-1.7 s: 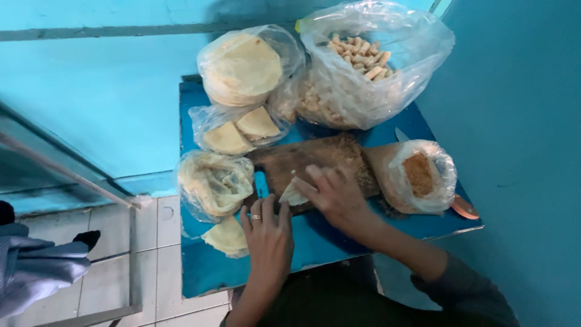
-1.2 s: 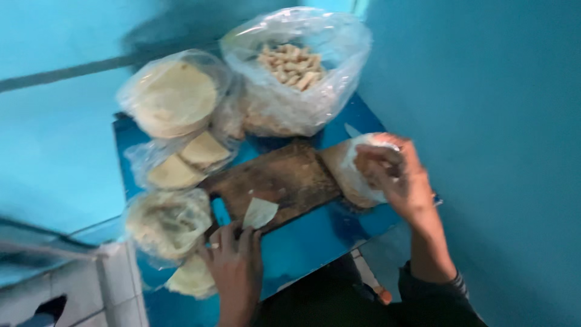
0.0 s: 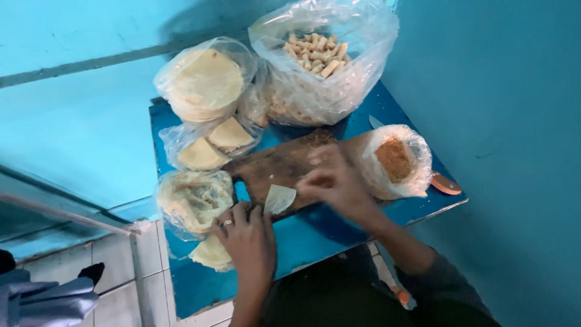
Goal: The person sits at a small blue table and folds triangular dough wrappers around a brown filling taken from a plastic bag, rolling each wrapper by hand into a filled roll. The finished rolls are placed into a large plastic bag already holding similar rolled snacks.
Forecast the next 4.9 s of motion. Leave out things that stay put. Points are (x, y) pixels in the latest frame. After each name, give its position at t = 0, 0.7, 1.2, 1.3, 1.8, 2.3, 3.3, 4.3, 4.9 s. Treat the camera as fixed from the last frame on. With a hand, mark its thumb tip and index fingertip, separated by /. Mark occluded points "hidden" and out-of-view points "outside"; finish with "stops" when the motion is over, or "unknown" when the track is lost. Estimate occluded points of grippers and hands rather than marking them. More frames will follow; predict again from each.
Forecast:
left hand: (267, 213)/(260, 210) (269, 208)/(266, 207) (270, 206)/(267, 196) (272, 205)/(268, 195) (272, 203)/(268, 199) (273, 209)/(268, 203) (272, 209)/(271, 198) (274, 205)/(273, 197) (273, 201)/(273, 185)
right hand: (307, 190)/(314, 162) (295, 192)/(294, 165) (293, 196)/(294, 164) (295, 197)/(295, 165) (286, 200)/(286, 175) (288, 211)/(278, 183) (284, 201)/(282, 184) (285, 203)/(286, 186) (286, 197)/(285, 183)

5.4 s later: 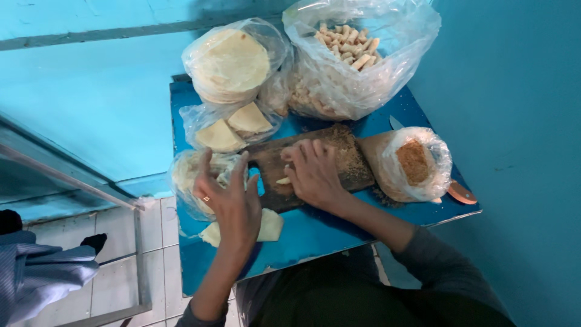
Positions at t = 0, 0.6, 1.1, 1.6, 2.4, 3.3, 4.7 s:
triangular dough wrapper: (284, 181) (287, 179) (301, 189) (302, 200) (307, 207) (298, 201) hidden
triangular dough wrapper: (270, 225) (270, 225) hidden hidden hidden hidden (330, 176)
left hand: (254, 179)/(246, 156) (278, 192)/(267, 171) (292, 199)/(293, 188) (293, 202)/(294, 196) (300, 213)/(297, 208) (282, 201)/(290, 195) (226, 230)/(221, 217)
right hand: (287, 172)/(287, 156) (298, 185)/(304, 154) (301, 197)/(321, 161) (312, 202)/(331, 157) (318, 208)/(325, 162) (303, 208)/(313, 166) (329, 169)/(332, 127)

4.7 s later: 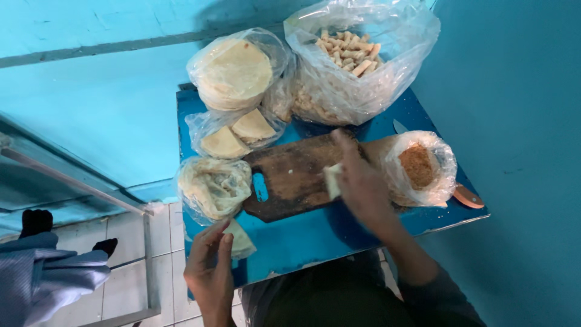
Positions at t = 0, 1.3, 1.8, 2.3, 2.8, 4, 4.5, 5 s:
triangular dough wrapper: (333, 181) (303, 188) (302, 201) (288, 212) (286, 204) (292, 199) (294, 195) (293, 191)
left hand: (231, 235)/(226, 222) (273, 244)/(264, 244) (269, 234)/(263, 221) (283, 218)/(281, 211) (279, 215)/(267, 210) (286, 210)/(273, 209) (287, 205)/(285, 206) (288, 198)/(276, 187)
right hand: (332, 174)/(334, 132) (306, 181)/(281, 154) (308, 202)/(290, 153) (294, 216)/(279, 155) (299, 208)/(294, 157) (299, 201)/(308, 154) (300, 196)/(309, 153) (294, 196)/(294, 154)

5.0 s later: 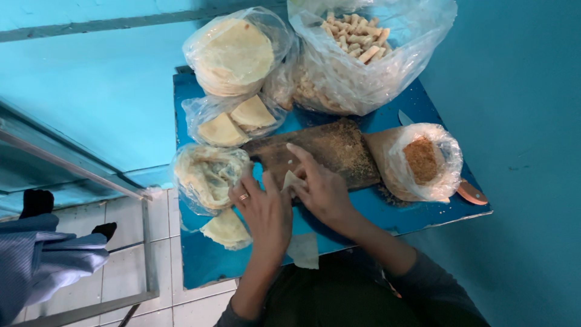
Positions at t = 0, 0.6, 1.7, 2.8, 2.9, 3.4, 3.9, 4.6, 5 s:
left hand: (287, 189)/(274, 177) (278, 187)/(277, 174) (291, 200)/(280, 197) (295, 203)/(286, 196) (294, 204)/(286, 195) (271, 199)/(264, 184) (272, 191)/(266, 193) (279, 191)/(274, 184) (286, 191)/(284, 186)
right hand: (293, 186)/(294, 144) (311, 180)/(285, 161) (453, 166)/(462, 137) (344, 154)/(341, 140) (402, 152)/(409, 130) (415, 181)/(414, 159) (375, 166)/(397, 149) (312, 174)/(314, 157) (306, 182)/(307, 161)

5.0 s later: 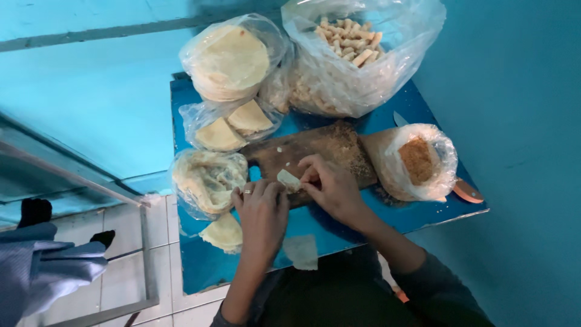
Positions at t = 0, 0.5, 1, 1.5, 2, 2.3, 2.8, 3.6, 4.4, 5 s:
triangular dough wrapper: (289, 181) (287, 180) (285, 178) (282, 179) (281, 173) stops
left hand: (283, 195)/(281, 190) (277, 188)/(277, 179) (279, 189)/(279, 185) (273, 192)/(271, 182) (277, 184)/(274, 174) (276, 181)/(274, 170) (272, 185)/(274, 170) (278, 183)/(277, 175) (279, 179)/(278, 172) (261, 167)/(253, 146)
right hand: (303, 185)/(303, 165) (299, 188)/(297, 165) (294, 183)/(295, 162) (289, 188)/(284, 172) (284, 181)/(281, 163) (285, 181)/(281, 164) (285, 186)/(284, 174) (286, 177)/(288, 165) (287, 174)/(288, 160) (287, 169)/(279, 155)

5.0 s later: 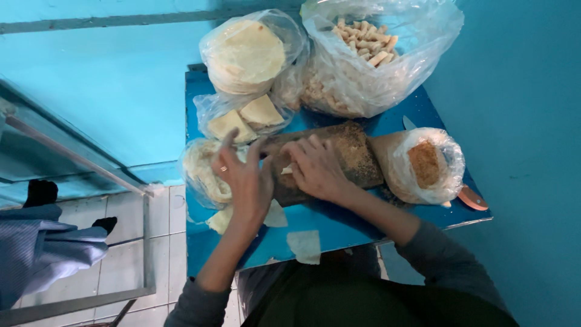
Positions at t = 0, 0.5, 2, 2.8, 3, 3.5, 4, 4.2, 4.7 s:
triangular dough wrapper: (305, 246) (305, 246) (305, 246) (305, 246) (299, 251) (349, 165) (309, 185) (302, 198) (294, 198)
left hand: (269, 162)/(263, 141) (262, 162)/(253, 140) (294, 178)/(288, 160) (258, 225)/(252, 212) (259, 223)/(251, 212) (248, 229)/(240, 217) (281, 204)/(267, 176) (296, 201)/(288, 172) (271, 190)/(274, 178)
right hand: (294, 165)/(288, 151) (293, 161)/(290, 150) (299, 176)/(296, 145) (321, 227)/(307, 202) (302, 247)/(291, 230) (347, 168)/(345, 152) (318, 182)/(311, 152) (312, 194)/(297, 162) (303, 197)/(291, 156)

